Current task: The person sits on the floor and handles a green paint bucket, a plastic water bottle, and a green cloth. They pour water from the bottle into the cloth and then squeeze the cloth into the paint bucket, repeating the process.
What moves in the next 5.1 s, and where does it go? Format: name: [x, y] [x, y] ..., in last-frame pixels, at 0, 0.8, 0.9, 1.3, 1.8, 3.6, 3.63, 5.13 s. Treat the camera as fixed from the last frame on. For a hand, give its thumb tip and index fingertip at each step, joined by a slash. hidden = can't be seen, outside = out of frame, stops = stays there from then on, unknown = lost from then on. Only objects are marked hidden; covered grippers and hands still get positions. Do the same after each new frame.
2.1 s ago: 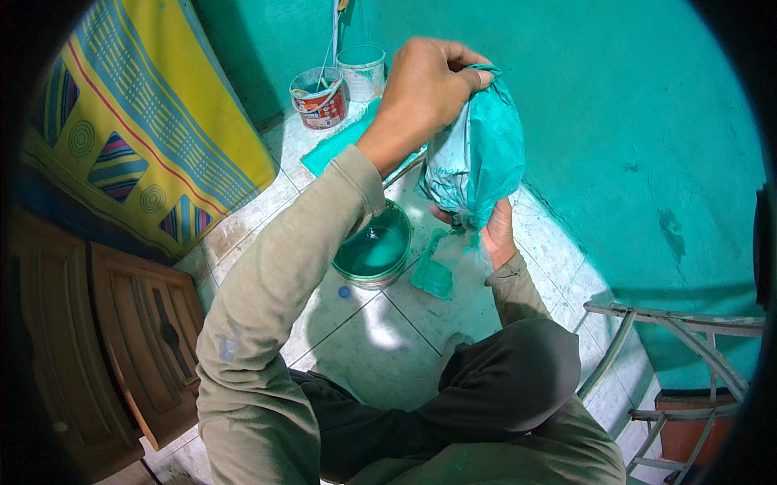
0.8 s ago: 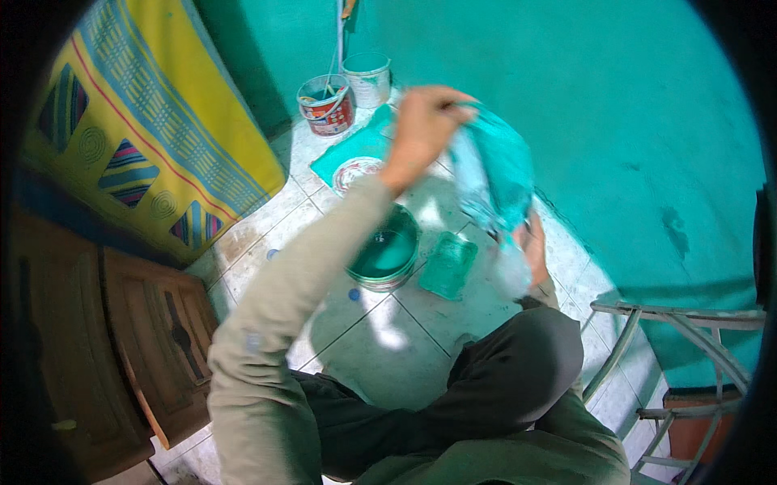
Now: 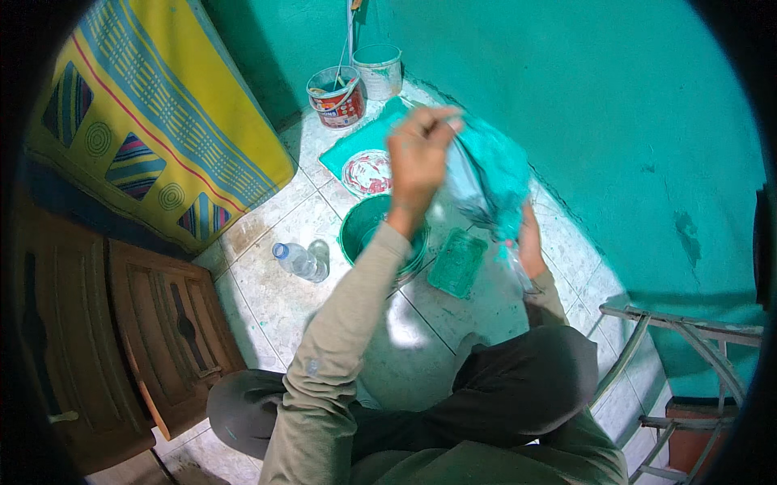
teal paint-covered plastic bag: [489, 179] [497, 211] [466, 195] [499, 209] [472, 204] [466, 233] [463, 232] [500, 174]
left hand: [472, 135]/[472, 125] [455, 180]/[453, 170] [413, 158]/[409, 148] [450, 180]/[450, 171] [418, 172]/[415, 162] [433, 195]/[433, 189] [434, 196]/[434, 189] [425, 161]/[421, 153]
right hand: [529, 205]/[509, 202] [532, 216]/[513, 209] [513, 206]/[495, 200] [521, 221]/[516, 202] [522, 194]/[513, 189] [504, 223]/[493, 219] [504, 224]/[493, 220] [533, 199]/[527, 188]

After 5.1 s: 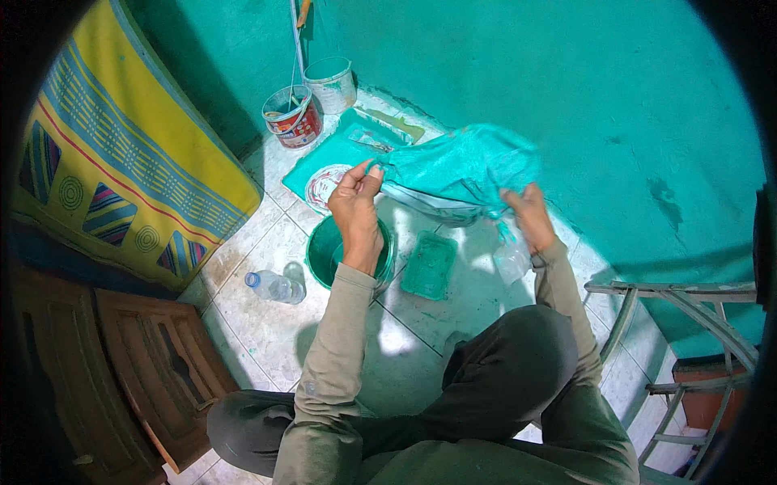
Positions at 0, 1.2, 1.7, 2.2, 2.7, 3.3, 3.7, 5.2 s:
teal paint-covered plastic bag: [464, 172] [459, 205] [461, 193] [448, 211] [473, 135] [440, 143] [439, 158] [447, 165]
left hand: [384, 170]/[381, 163] [460, 151]/[453, 144] [466, 146]/[462, 135] [458, 170]/[457, 146] [485, 66]/[469, 72] [387, 91]/[381, 101] [406, 101]/[403, 104] [444, 95]/[437, 101]
right hand: [502, 192]/[495, 182] [497, 206]/[477, 199] [453, 208]/[477, 154] [456, 180]/[450, 172] [540, 214]/[511, 212] [489, 154]/[466, 142] [476, 171]/[449, 159] [459, 169]/[456, 160]

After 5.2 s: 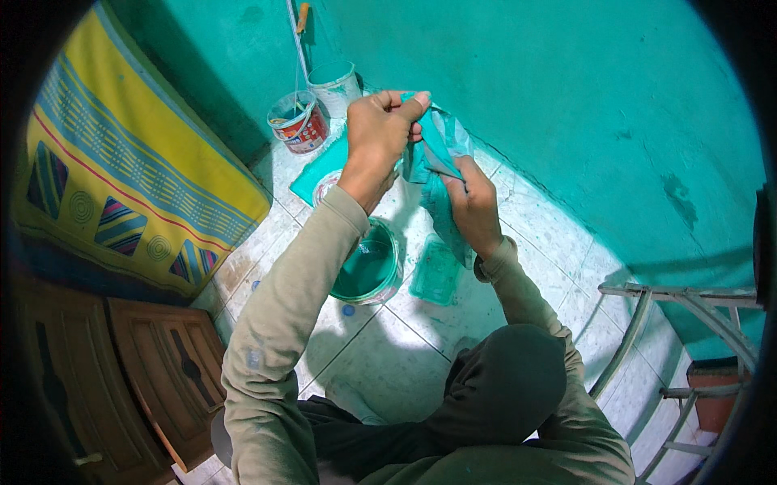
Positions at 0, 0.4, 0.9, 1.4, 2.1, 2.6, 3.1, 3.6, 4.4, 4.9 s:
teal paint-covered plastic bag: [437, 170] [431, 175] [409, 137] [416, 170] [448, 141] [450, 145] [458, 137] [436, 208] [456, 198] [480, 165]
left hand: [428, 97]/[423, 104] [418, 100]/[411, 110] [387, 57]/[381, 67] [409, 80]/[402, 90] [344, 135]/[346, 137] [406, 157]/[405, 150] [443, 212]/[446, 206] [443, 235]/[443, 225] [446, 238]/[448, 233] [454, 206]/[454, 199]
right hand: [451, 173]/[448, 164] [437, 190]/[442, 174] [447, 178]/[447, 170] [451, 220]/[442, 204] [512, 126]/[505, 111] [473, 99]/[474, 84] [457, 81]/[451, 51] [423, 177]/[424, 156] [454, 158]/[459, 147] [514, 109]/[509, 93]

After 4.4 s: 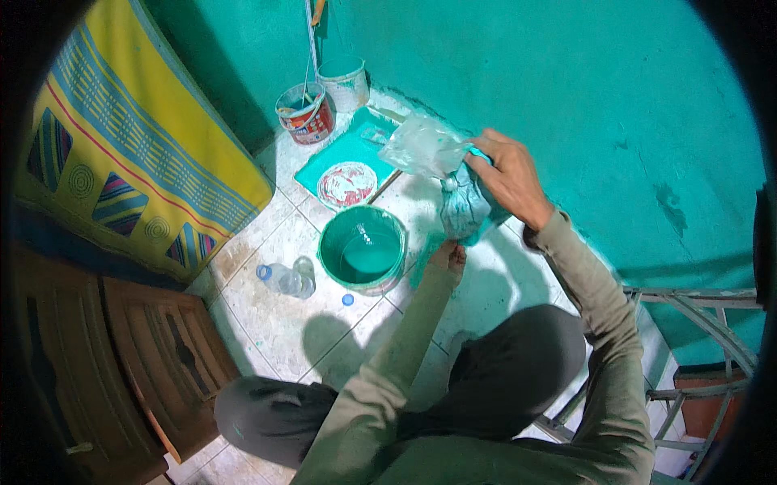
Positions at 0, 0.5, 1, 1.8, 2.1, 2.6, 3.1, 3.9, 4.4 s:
teal paint-covered plastic bag: [465, 194] [492, 164] [509, 147] [498, 154] [466, 175] [498, 162] [461, 212] [483, 160] [458, 130]
left hand: [450, 234]/[451, 229] [462, 202]/[461, 196] [459, 187]/[459, 184] [442, 197]/[443, 195] [439, 223]/[441, 219] [449, 209]/[449, 204] [445, 236]/[448, 236] [415, 133]/[411, 143] [480, 43]/[465, 43]
right hand: [471, 155]/[475, 145] [530, 115]/[526, 100] [547, 86]/[542, 73] [520, 110]/[520, 94] [488, 114]/[485, 108] [511, 111]/[514, 94] [466, 166]/[467, 158] [546, 150]/[538, 145] [502, 191]/[476, 175]

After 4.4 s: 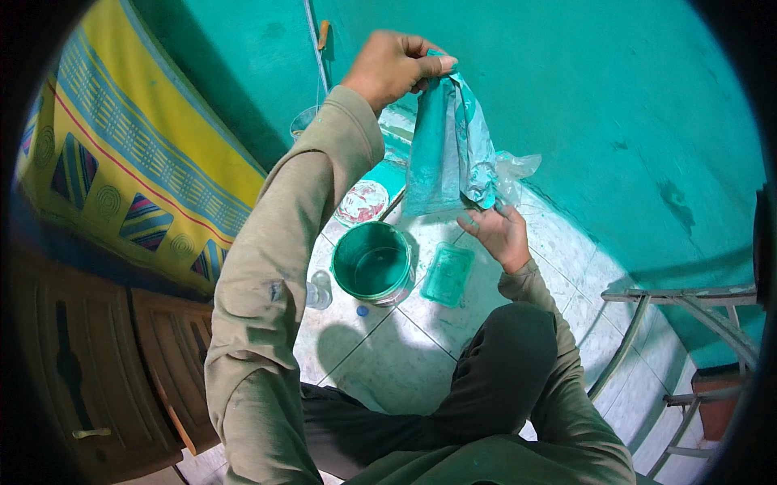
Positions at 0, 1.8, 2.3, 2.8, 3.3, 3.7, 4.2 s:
teal paint-covered plastic bag: [452, 148] [373, 184] [397, 200] [424, 183] [378, 195] [398, 196] [386, 183]
left hand: [456, 66]/[445, 67] [335, 102]/[335, 96] [355, 126]/[362, 119] [354, 124]/[355, 117] [357, 138]/[361, 132] [319, 138]/[321, 134] [370, 115]/[374, 103]
right hand: [502, 202]/[478, 188] [418, 205]/[418, 185] [417, 233]/[412, 221] [464, 202]/[452, 195] [400, 207]/[403, 178] [439, 169]/[431, 161] [415, 170]/[416, 148]

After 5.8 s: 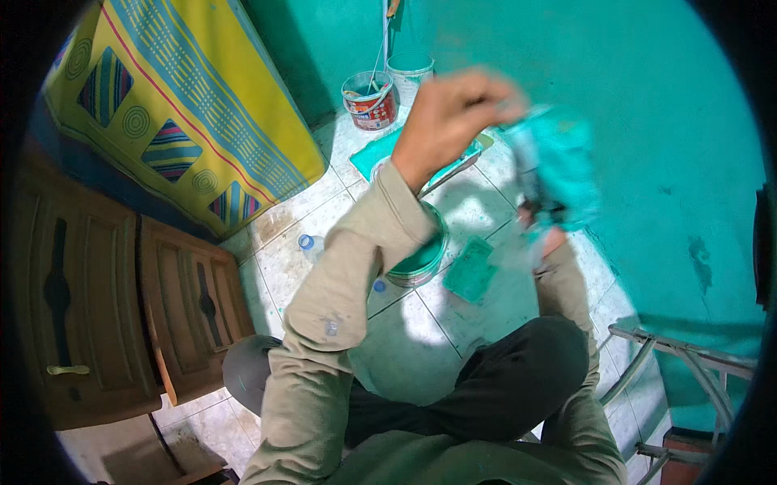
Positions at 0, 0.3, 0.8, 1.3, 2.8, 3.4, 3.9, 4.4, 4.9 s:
teal paint-covered plastic bag: [554, 170] [589, 167] [548, 200] [509, 230] [521, 152] [565, 128] [538, 215] [520, 275] [545, 226]
left hand: [509, 117]/[515, 106] [581, 105]/[583, 88] [561, 147]/[562, 137] [525, 174]/[522, 169] [459, 155]/[460, 148] [492, 157]/[491, 149] [483, 222]/[485, 215] [487, 267]/[492, 263] [494, 234]/[498, 228]
right hand: [532, 197]/[528, 189] [535, 201]/[531, 196] [514, 217]/[513, 204] [498, 232]/[494, 219] [578, 124]/[575, 117] [588, 82]/[587, 71] [583, 176]/[582, 182] [552, 277]/[554, 279] [563, 217]/[565, 222]

